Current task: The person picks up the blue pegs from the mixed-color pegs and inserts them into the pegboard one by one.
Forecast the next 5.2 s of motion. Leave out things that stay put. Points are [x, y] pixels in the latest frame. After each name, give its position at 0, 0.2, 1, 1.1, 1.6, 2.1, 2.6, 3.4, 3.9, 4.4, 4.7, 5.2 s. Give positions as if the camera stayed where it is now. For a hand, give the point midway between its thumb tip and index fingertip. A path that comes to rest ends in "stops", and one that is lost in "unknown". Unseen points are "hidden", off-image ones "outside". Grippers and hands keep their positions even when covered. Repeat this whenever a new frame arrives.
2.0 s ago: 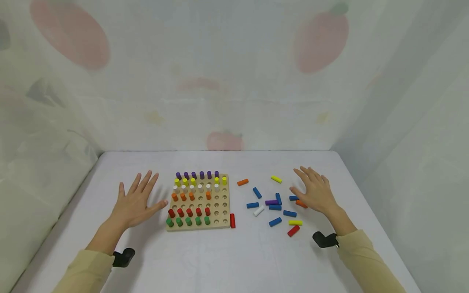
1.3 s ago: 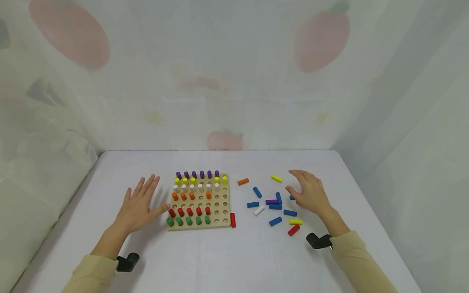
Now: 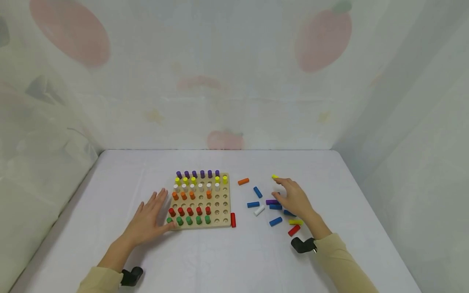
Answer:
blue peg: [258, 192] [258, 192] [258, 192] [258, 192] [258, 192] [258, 192] [258, 192] [257, 191] [257, 191] [256, 188] [251, 190] [243, 189]
right hand: [269, 188] [266, 187] [259, 188] [258, 188] [254, 189] [253, 189] [251, 191] [252, 191] [252, 192] [251, 189] [245, 191] [238, 191]

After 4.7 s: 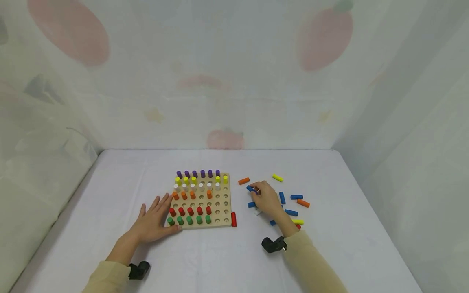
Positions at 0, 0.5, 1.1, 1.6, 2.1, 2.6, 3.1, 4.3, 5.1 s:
blue peg: [251, 190] [244, 189] [237, 190] [227, 192] [219, 193] [208, 193] [199, 195] [180, 199] [176, 200]
right hand: [246, 190] [239, 190] [230, 191] [220, 194] [211, 193] [201, 193] [190, 195] [172, 199] [168, 200]

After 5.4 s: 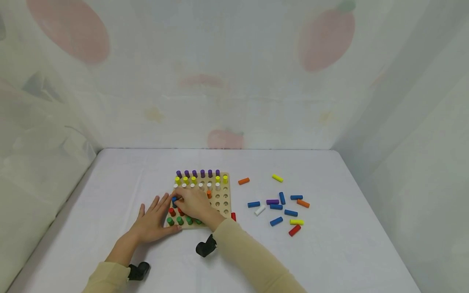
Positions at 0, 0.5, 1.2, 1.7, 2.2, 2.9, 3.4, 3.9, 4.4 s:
right hand: [166, 200] [166, 200] [165, 202] [167, 200] [169, 199] [181, 197] [195, 198] [218, 194] [236, 195]

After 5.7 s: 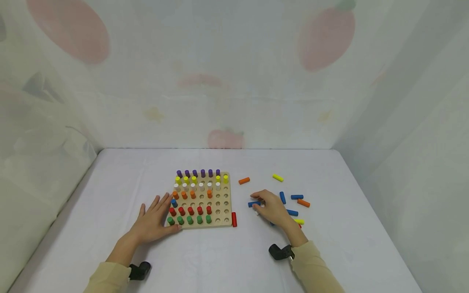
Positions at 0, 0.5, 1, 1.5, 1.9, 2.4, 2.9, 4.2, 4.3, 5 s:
blue peg: [254, 203] [254, 204] [254, 203] [254, 202] [254, 199] [252, 198] [246, 194] [227, 192] [225, 193] [213, 193]
right hand: [247, 202] [246, 204] [245, 205] [245, 204] [245, 202] [243, 198] [238, 195] [219, 193] [217, 193] [206, 195]

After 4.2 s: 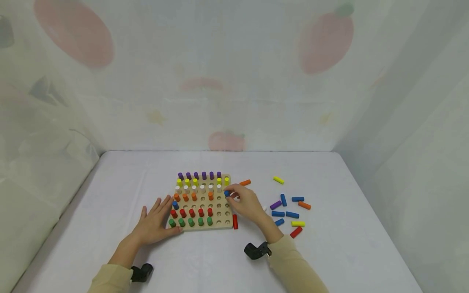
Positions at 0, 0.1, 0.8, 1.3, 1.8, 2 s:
blue peg: [228, 194] [226, 194] [214, 195] [204, 197] [197, 197] [194, 198]
right hand: [220, 195] [218, 195] [207, 197] [196, 198] [189, 199] [186, 199]

